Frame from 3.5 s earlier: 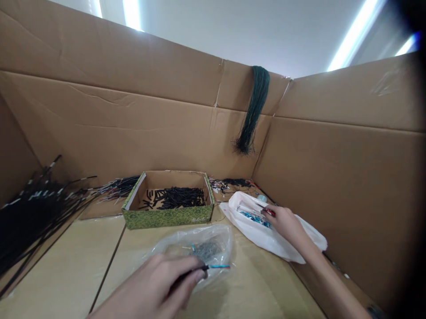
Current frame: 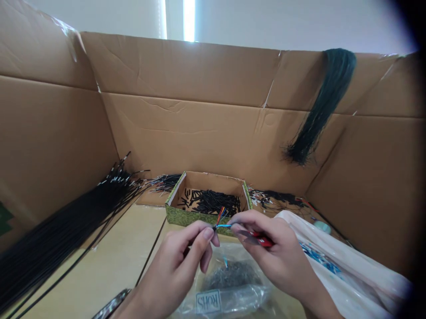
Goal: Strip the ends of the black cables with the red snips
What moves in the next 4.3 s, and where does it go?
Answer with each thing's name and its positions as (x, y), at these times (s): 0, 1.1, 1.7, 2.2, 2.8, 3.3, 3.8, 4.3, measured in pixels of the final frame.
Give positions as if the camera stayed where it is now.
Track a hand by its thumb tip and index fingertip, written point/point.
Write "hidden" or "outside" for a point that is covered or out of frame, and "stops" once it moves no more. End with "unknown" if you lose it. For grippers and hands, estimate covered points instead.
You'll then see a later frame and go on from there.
red snips: (257, 238) (265, 231) (252, 232) (240, 225) (246, 237) (252, 240) (255, 223) (248, 230)
black cable with colored inner wires: (200, 243) (204, 250) (204, 265) (195, 255) (200, 255) (199, 258) (197, 255) (209, 259)
left hand: (212, 229)/(215, 253) (217, 241)/(226, 265) (215, 231)/(223, 265) (203, 230)/(207, 251) (205, 230)/(208, 251) (208, 230)/(209, 253) (207, 225)/(209, 246) (215, 233)/(221, 250)
right hand: (234, 231)/(231, 235) (236, 229)/(234, 232) (224, 227)/(227, 234) (221, 219)/(218, 214) (224, 236)/(220, 250) (229, 236)/(224, 253) (233, 224)/(228, 216) (227, 231)/(223, 228)

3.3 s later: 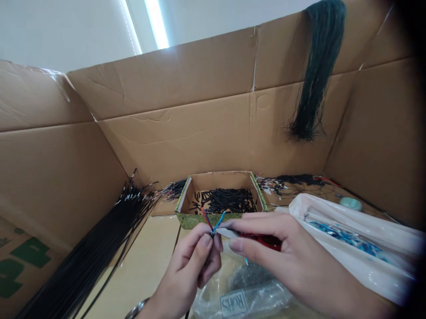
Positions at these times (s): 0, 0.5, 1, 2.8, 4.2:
red snips: (253, 238) (255, 219) (250, 227) (310, 200) (299, 221)
black cable with colored inner wires: (204, 264) (202, 262) (214, 265) (230, 293) (208, 220)
left hand: (209, 235)/(215, 258) (208, 229)/(215, 250) (216, 236)/(226, 253) (260, 302)/(270, 299) (169, 214)/(198, 200)
right hand: (227, 239)/(225, 257) (232, 225)/(226, 216) (229, 232)/(223, 230) (299, 202)/(286, 200) (285, 199)/(279, 216)

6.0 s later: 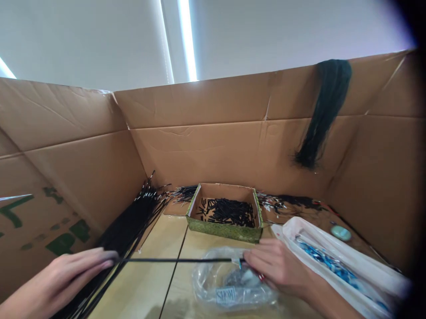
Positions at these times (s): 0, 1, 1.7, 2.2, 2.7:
red snips: (261, 276) (254, 199) (221, 277) (243, 249) (235, 195)
black cable with colored inner wires: (143, 260) (128, 187) (178, 185) (144, 205) (179, 256)
right hand: (251, 257)/(245, 263) (253, 202)/(246, 192) (209, 274)/(223, 293) (230, 243)/(237, 260) (224, 189)/(217, 194)

